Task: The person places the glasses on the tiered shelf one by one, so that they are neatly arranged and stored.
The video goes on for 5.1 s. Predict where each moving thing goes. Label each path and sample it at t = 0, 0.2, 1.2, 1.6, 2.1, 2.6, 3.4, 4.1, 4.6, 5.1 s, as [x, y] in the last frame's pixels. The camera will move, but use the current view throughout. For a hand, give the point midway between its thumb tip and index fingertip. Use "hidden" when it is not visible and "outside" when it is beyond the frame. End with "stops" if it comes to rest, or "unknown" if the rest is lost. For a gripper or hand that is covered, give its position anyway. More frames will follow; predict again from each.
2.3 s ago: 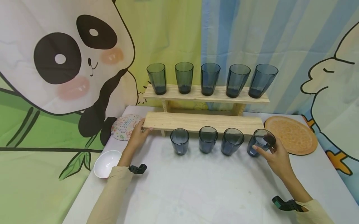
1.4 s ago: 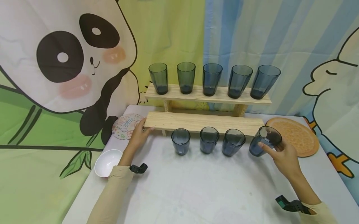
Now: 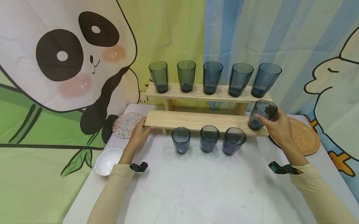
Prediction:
short smoky blue glass: [233, 141] [233, 141] [233, 141] [233, 141] [233, 141] [236, 135] [233, 113] stops
right hand: [260, 113] [265, 109] [238, 135] [233, 138] [232, 139] [234, 131] [231, 110] [232, 108] [233, 113] [213, 135]

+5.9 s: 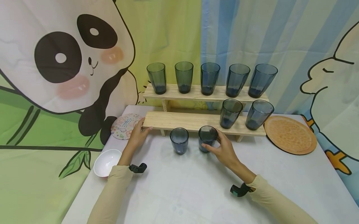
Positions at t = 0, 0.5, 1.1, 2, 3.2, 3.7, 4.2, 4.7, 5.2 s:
short smoky blue glass: [208, 139] [207, 137] [203, 114] stops
short smoky blue glass: [179, 141] [179, 141] [179, 141] [179, 141] [180, 140] [180, 141] [178, 137] [173, 119] [172, 109]
right hand: [206, 136] [205, 134] [200, 111] [201, 107] [177, 140] [176, 139] [176, 136] [168, 117] [167, 106]

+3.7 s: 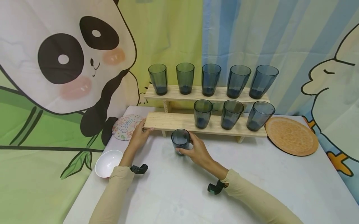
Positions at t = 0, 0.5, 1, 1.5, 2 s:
short smoky blue glass: [181, 142] [180, 138] [174, 120] [173, 110] [174, 111]
right hand: [178, 140] [177, 136] [169, 118] [168, 107] [170, 108]

